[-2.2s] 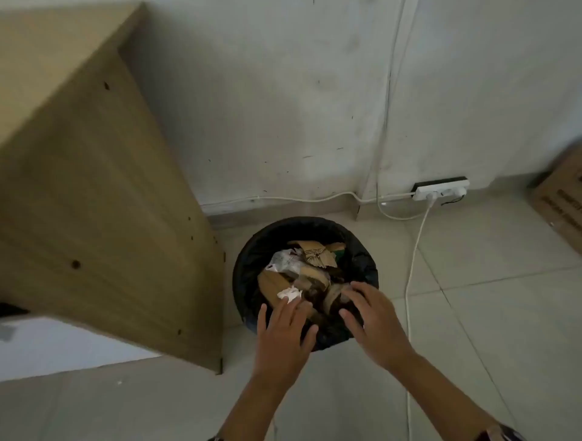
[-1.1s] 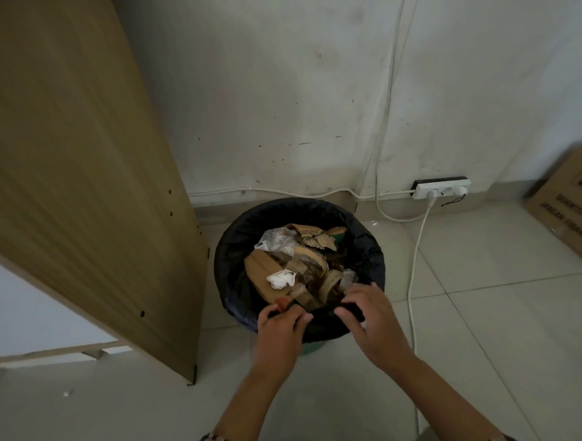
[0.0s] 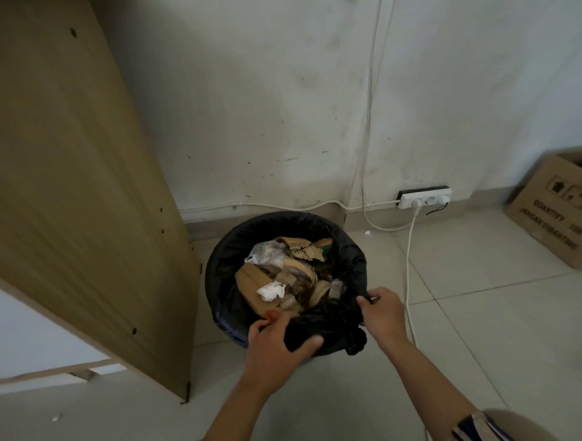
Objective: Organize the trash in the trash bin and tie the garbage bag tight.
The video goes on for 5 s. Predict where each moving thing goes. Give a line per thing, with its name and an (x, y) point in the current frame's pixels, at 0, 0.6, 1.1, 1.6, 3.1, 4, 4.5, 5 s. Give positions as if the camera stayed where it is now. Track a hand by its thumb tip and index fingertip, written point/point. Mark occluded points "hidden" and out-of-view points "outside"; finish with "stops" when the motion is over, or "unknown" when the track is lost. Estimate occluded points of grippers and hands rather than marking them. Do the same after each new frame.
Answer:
black garbage bag with red drawstrings: (286, 284) (295, 282) (300, 285) (294, 287) (290, 287) (295, 267) (295, 286) (289, 289)
left hand: (318, 336)/(301, 324) (316, 322)/(310, 333) (255, 281)/(250, 279) (201, 275)/(203, 275) (234, 232)/(238, 231) (243, 212)/(251, 204) (226, 273)/(205, 271) (225, 293)/(208, 283)
right hand: (358, 296)/(362, 299) (364, 268)/(370, 285) (376, 241)/(373, 249) (355, 233)/(350, 234) (328, 223)/(324, 218) (326, 193)/(317, 186) (336, 250)/(340, 207) (336, 278)/(362, 250)

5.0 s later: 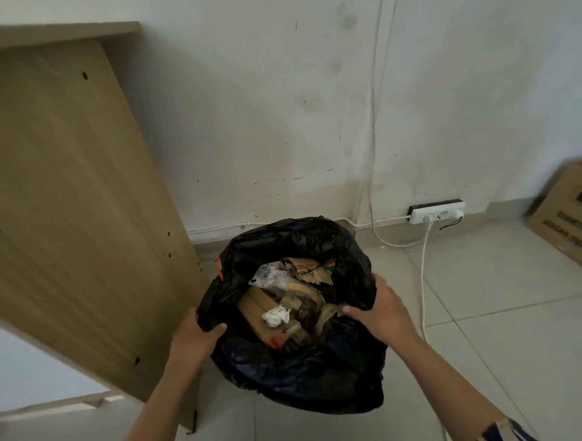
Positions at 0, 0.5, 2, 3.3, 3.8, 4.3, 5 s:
black garbage bag with red drawstrings: (293, 315) (295, 301) (307, 292) (300, 293) (285, 302) (283, 297) (296, 297)
left hand: (227, 320)/(211, 309) (223, 296)/(182, 283) (181, 207)/(186, 224) (465, 301)/(429, 267) (404, 266)/(379, 222) (362, 234)/(354, 234) (353, 215)/(348, 229)
right hand: (341, 303)/(369, 272) (361, 282)/(408, 252) (386, 238)/(386, 227) (421, 215)/(412, 206) (392, 223)/(381, 207) (399, 194)/(388, 177) (402, 136)/(395, 133)

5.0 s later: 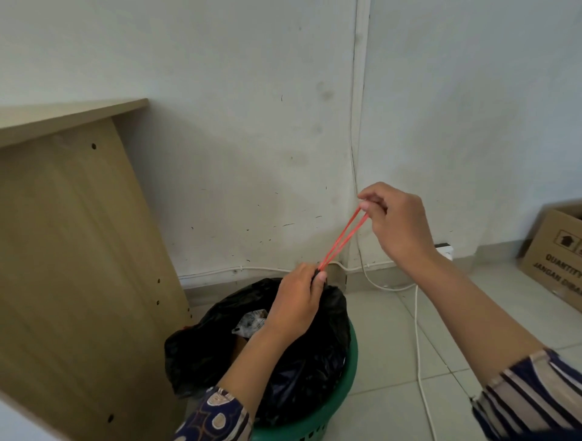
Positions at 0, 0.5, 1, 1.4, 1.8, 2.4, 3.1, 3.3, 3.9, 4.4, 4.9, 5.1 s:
black garbage bag with red drawstrings: (268, 350) (275, 361) (275, 362) (276, 360) (276, 354) (265, 358) (271, 359) (268, 363) (264, 369) (275, 366) (273, 370) (271, 369)
left hand: (325, 268)/(322, 281) (297, 290)/(298, 304) (307, 296)/(307, 301) (306, 307)/(306, 299) (212, 289)/(216, 291) (214, 341)/(215, 345) (216, 286)/(216, 285) (217, 277)/(215, 278) (179, 232)/(176, 234) (229, 282)/(233, 246) (253, 311)/(248, 323) (253, 308)/(254, 322)
right hand: (363, 198)/(357, 195) (394, 220)/(379, 206) (311, 277)/(313, 281) (336, 281)/(336, 288) (319, 279)/(309, 271) (301, 324)/(295, 308) (209, 314)/(226, 278) (206, 308)/(212, 286) (251, 299)/(246, 301) (269, 303)/(264, 301) (265, 309)/(260, 308) (262, 322)/(264, 324)

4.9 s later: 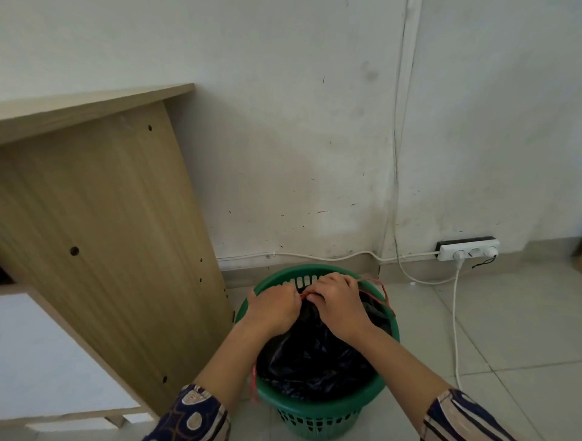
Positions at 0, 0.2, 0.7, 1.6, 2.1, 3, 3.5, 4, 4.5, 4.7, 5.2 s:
black garbage bag with red drawstrings: (316, 347) (314, 347) (313, 346) (328, 344) (328, 338) (325, 345) (323, 341) stops
left hand: (297, 290)/(291, 301) (298, 286)/(298, 301) (290, 282)/(292, 300) (321, 266)/(338, 270) (316, 261)/(330, 274) (306, 261)/(307, 256) (307, 266)/(316, 275) (306, 262)/(315, 271) (307, 255)/(310, 263) (303, 255)/(307, 262) (308, 257)/(310, 262)
right hand: (308, 288)/(302, 288) (305, 301)/(306, 303) (314, 296)/(311, 285) (326, 270)/(327, 271) (322, 245)/(322, 239) (315, 267)/(315, 252) (317, 264)/(314, 248) (309, 269)/(310, 267) (317, 256)/(317, 263) (326, 258)/(329, 260) (333, 266)/(329, 240)

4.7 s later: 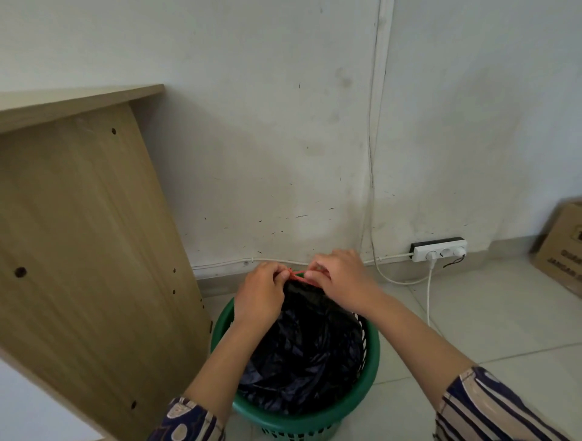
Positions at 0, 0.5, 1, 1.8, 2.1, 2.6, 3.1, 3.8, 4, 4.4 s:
left hand: (283, 264)/(286, 271) (287, 266)/(290, 271) (276, 276)/(276, 281) (264, 293)/(255, 274) (315, 330)/(296, 286) (288, 284)/(291, 293) (292, 331)/(290, 295) (288, 311)/(293, 302) (289, 314)/(290, 311) (281, 296)/(283, 290)
right hand: (306, 267)/(309, 268) (313, 275)/(308, 248) (325, 271)/(328, 278) (335, 277)/(330, 253) (306, 314)/(301, 289) (294, 321)/(296, 293) (299, 311)/(292, 300) (302, 308)/(293, 297) (303, 313)/(298, 305) (300, 294)/(295, 290)

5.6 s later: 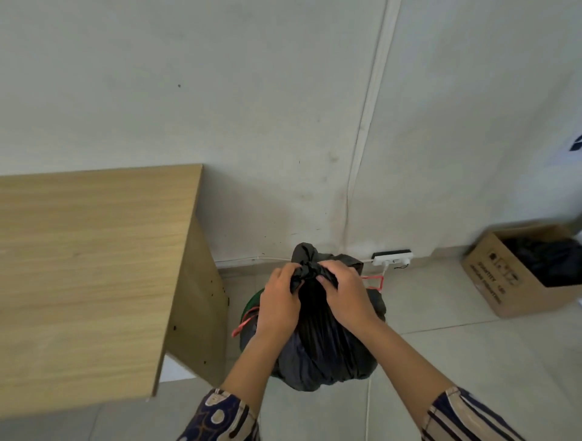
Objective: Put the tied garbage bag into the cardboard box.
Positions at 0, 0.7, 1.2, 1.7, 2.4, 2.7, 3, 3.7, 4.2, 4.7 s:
black garbage bag with red drawstrings: (314, 327) outside outside outside outside outside outside outside outside outside
left hand: (297, 278)/(300, 263) outside/(200, 418) outside outside outside outside outside outside outside outside
right hand: (318, 274)/(311, 264) outside/(212, 417) outside outside outside outside outside outside outside outside

